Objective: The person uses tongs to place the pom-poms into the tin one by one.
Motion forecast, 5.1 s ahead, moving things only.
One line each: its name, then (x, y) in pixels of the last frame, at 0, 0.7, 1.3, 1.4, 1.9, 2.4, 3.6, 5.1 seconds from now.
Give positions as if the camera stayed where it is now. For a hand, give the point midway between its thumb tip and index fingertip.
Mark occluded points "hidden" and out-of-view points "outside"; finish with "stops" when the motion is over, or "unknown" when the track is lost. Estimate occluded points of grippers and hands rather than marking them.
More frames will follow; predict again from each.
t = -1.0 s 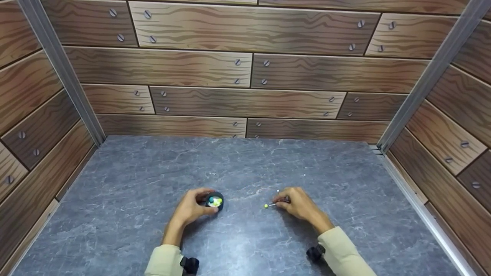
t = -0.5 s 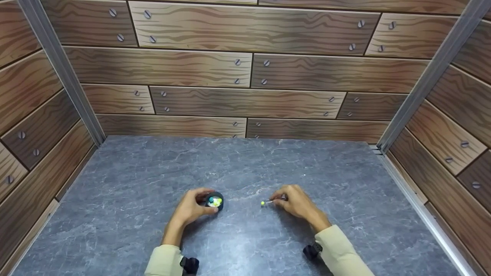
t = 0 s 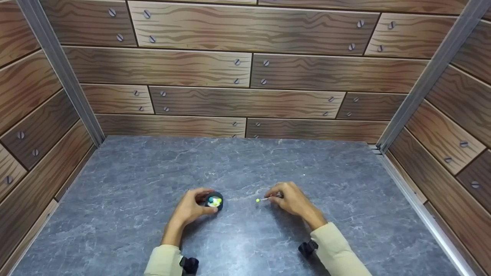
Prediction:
small metal tongs: (271, 197) (245, 194) (227, 195) (224, 196) (224, 196) (232, 194) (277, 185) (283, 184)
yellow pom-pom: (258, 200) (232, 198) (217, 199) (215, 200) hidden hidden hidden hidden
right hand: (273, 200) (249, 196) (229, 198) (228, 198) (227, 198) (235, 196) (281, 187) (290, 187)

